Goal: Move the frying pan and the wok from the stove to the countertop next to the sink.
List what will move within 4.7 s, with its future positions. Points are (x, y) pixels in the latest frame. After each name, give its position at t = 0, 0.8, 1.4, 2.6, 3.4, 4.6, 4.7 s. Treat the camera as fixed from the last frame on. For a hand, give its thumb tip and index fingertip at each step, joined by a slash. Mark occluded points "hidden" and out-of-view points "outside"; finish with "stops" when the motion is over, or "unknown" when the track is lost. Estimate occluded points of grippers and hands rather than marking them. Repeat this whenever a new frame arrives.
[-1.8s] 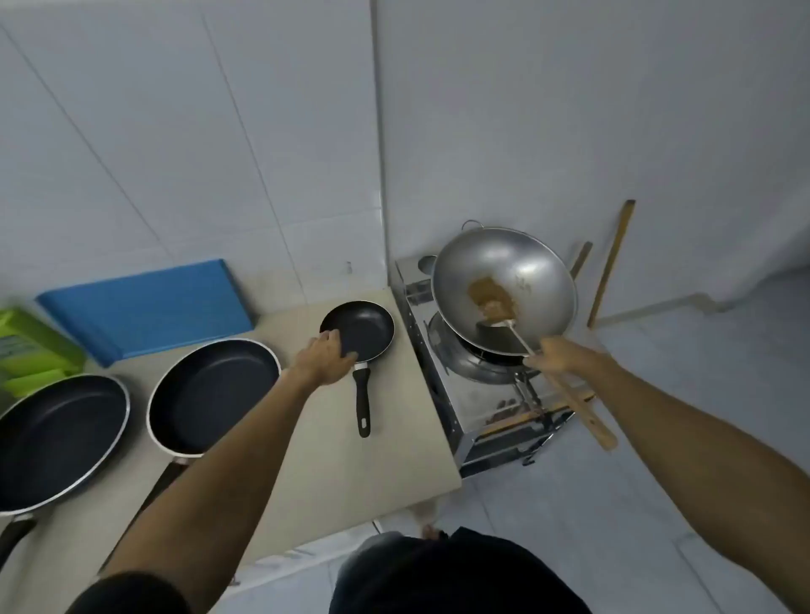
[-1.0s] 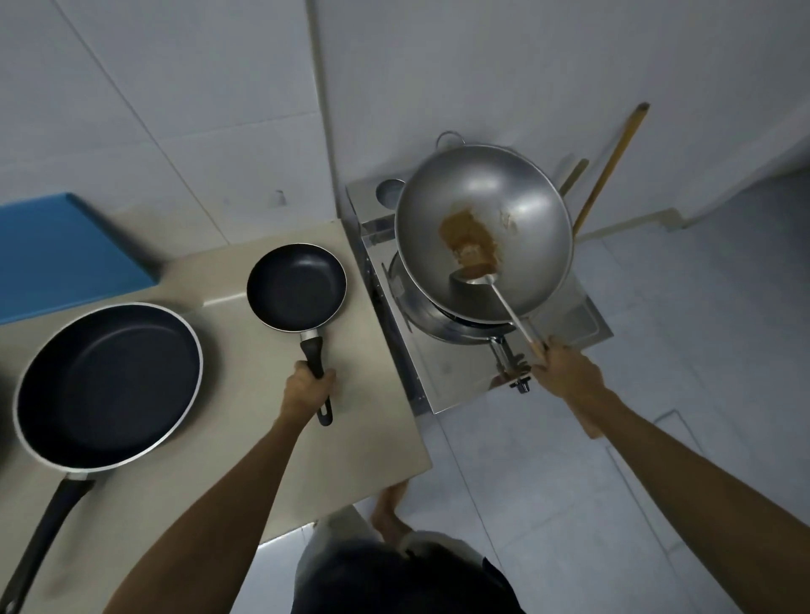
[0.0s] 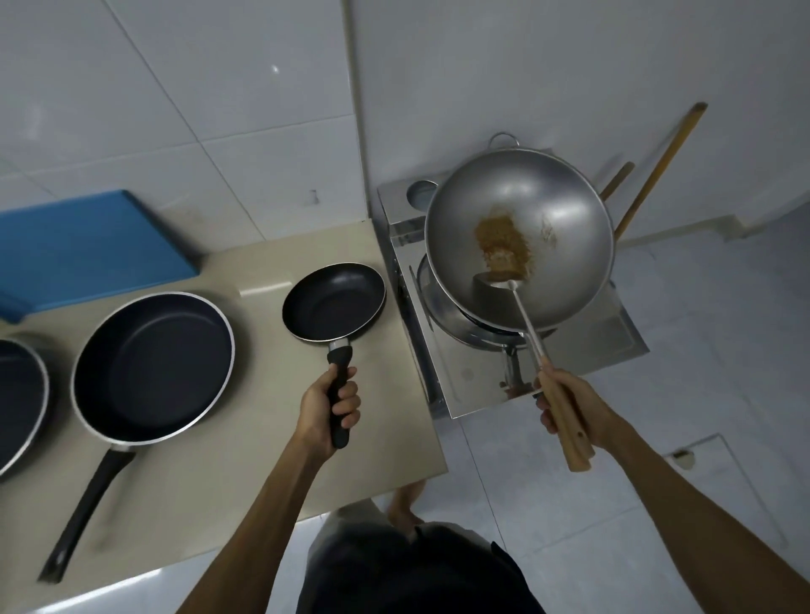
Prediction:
small black frying pan: (334, 304) (236, 375) outside outside hidden hidden hidden
steel wok with spatula: (519, 239) (490, 289) (83, 512) outside outside hidden hidden
left hand: (338, 367)/(354, 375) (256, 458)/(283, 461) outside outside outside unknown
right hand: (544, 370)/(533, 393) (486, 412)/(487, 434) outside outside outside outside outside

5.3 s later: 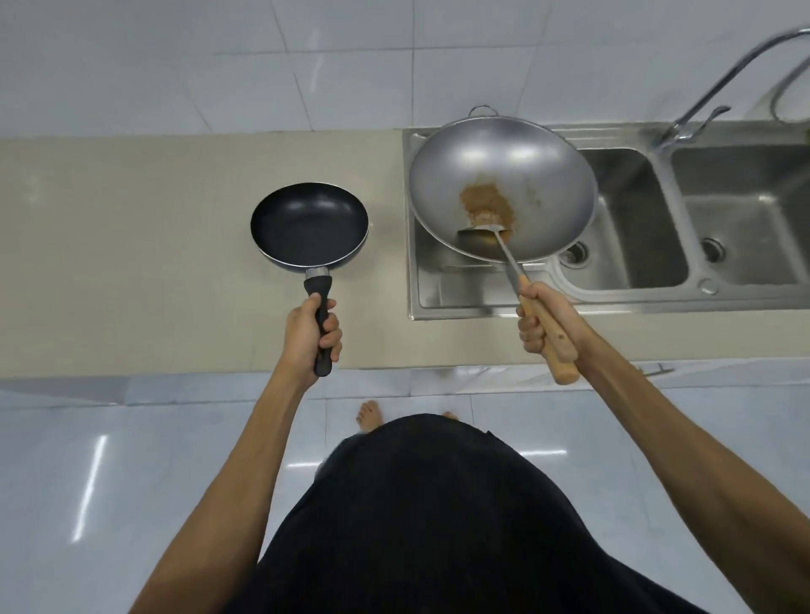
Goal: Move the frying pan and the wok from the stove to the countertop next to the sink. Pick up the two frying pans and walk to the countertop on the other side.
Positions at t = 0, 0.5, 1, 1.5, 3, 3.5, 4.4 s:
small black frying pan: (310, 227) (299, 182) (300, 174) (303, 176) (401, 234) hidden hidden
steel wok with spatula: (502, 189) (491, 183) (486, 174) (490, 179) (475, 182) stops
left hand: (316, 296)/(333, 305) (308, 254)/(318, 266) (309, 246)/(321, 265) (331, 264)/(327, 272) (689, 338)/(653, 298) outside outside
right hand: (518, 293)/(528, 312) (493, 284)/(498, 302) (479, 283)/(479, 305) (478, 304)/(491, 309) outside outside outside

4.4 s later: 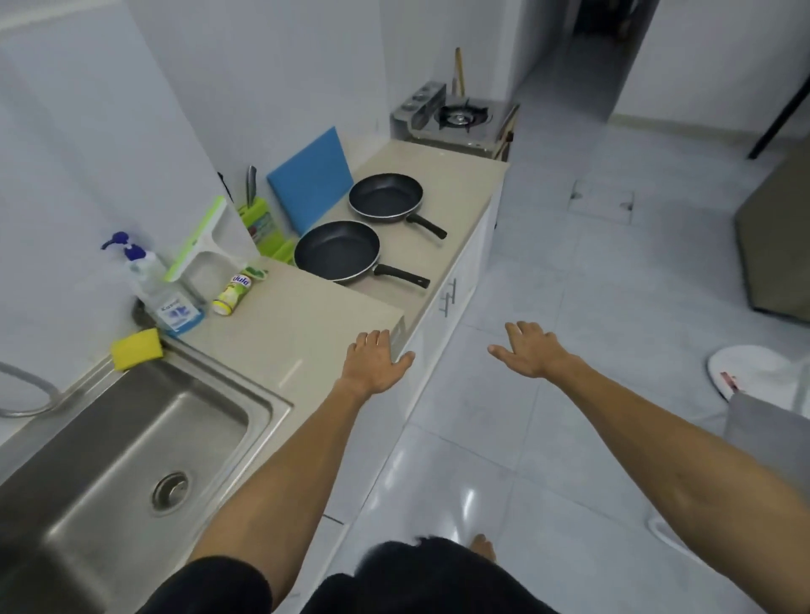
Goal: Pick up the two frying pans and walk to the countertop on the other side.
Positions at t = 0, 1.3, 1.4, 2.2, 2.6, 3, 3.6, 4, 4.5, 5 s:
large black frying pan: (337, 251) (337, 251) (337, 251) (337, 247) (341, 230) (345, 228) (275, 304) (192, 486) outside outside
large black frying pan: (386, 196) (386, 196) (386, 196) (386, 193) (387, 183) (390, 179) (344, 198) (266, 286) (87, 509) outside
left hand: (408, 353)/(384, 334) (413, 250)/(385, 255) (415, 254)/(388, 261) (388, 260)/(400, 263) (384, 231)/(396, 233) (393, 228)/(406, 233) (374, 307)/(388, 309) (345, 462)/(363, 450) outside outside
right hand: (493, 345)/(512, 324) (439, 219)/(439, 212) (435, 216)/(434, 210) (418, 218)/(419, 227) (421, 199)/(423, 204) (428, 190)/(433, 195) (409, 211)/(419, 223) (364, 284)/(378, 296) (217, 467)/(245, 469) outside

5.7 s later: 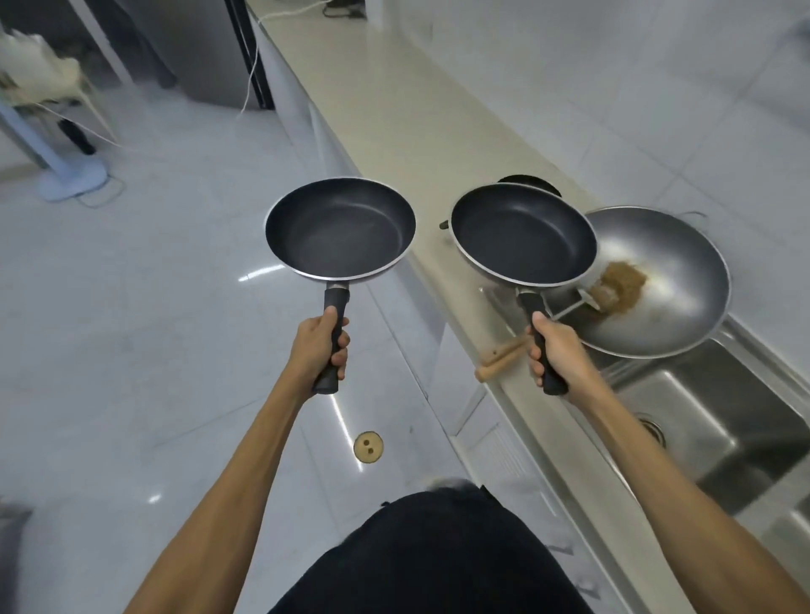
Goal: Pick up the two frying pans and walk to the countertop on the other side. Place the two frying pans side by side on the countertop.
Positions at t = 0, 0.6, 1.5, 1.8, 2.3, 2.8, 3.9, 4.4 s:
large black frying pan: (340, 229) (338, 113) (362, 58) (384, 65) (406, 69) (412, 71) (422, 81) (420, 78)
large black frying pan: (523, 235) (461, 126) (427, 103) (431, 109) (449, 106) (454, 105) (462, 118) (461, 115)
left hand: (334, 308)/(348, 325) (326, 163)/(335, 180) (331, 85)/(329, 97) (353, 87)/(349, 99) (372, 91)/(369, 103) (376, 94)/(373, 106) (381, 106)/(379, 120) (374, 107)/(370, 120)
right hand: (535, 313)/(527, 337) (464, 179)/(458, 196) (398, 139)/(387, 150) (397, 141)/(387, 152) (415, 137)/(405, 148) (420, 135)/(411, 148) (414, 149)/(411, 162) (412, 144)/(411, 164)

